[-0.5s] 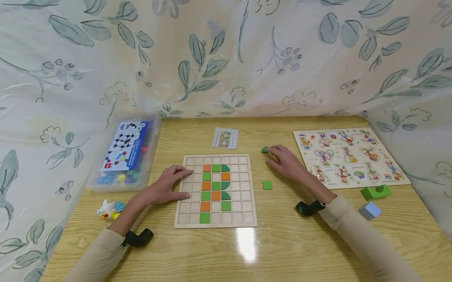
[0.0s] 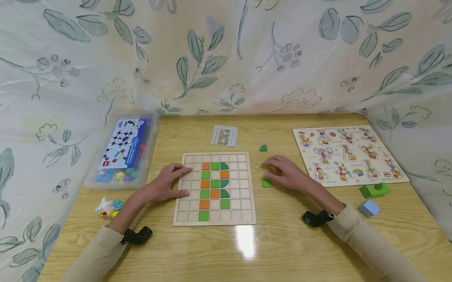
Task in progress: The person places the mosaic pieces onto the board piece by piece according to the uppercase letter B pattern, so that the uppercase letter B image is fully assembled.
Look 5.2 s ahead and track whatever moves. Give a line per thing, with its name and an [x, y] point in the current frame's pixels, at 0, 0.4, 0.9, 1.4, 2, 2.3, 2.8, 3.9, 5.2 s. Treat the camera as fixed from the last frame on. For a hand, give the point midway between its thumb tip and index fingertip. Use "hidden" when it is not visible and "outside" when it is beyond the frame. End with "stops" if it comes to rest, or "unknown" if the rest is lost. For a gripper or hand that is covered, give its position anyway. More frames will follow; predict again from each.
light green square tile: [266, 183] [266, 183] [267, 183] [246, 195] [225, 210] [219, 213] [215, 217] hidden [215, 216]
right hand: [265, 171] [263, 181] [266, 187] [245, 198] [224, 215] [218, 217] [212, 221] [214, 221] [263, 149]

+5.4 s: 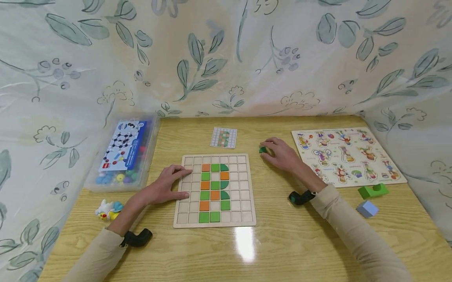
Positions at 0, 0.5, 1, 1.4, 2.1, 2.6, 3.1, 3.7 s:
dark green quarter-circle tile: [263, 150] [263, 150] [265, 149] [257, 159] [228, 211] [226, 216] [225, 222] hidden
right hand: [262, 150] [263, 151] [265, 151] [257, 163] [226, 215] [223, 224] [226, 223] unknown

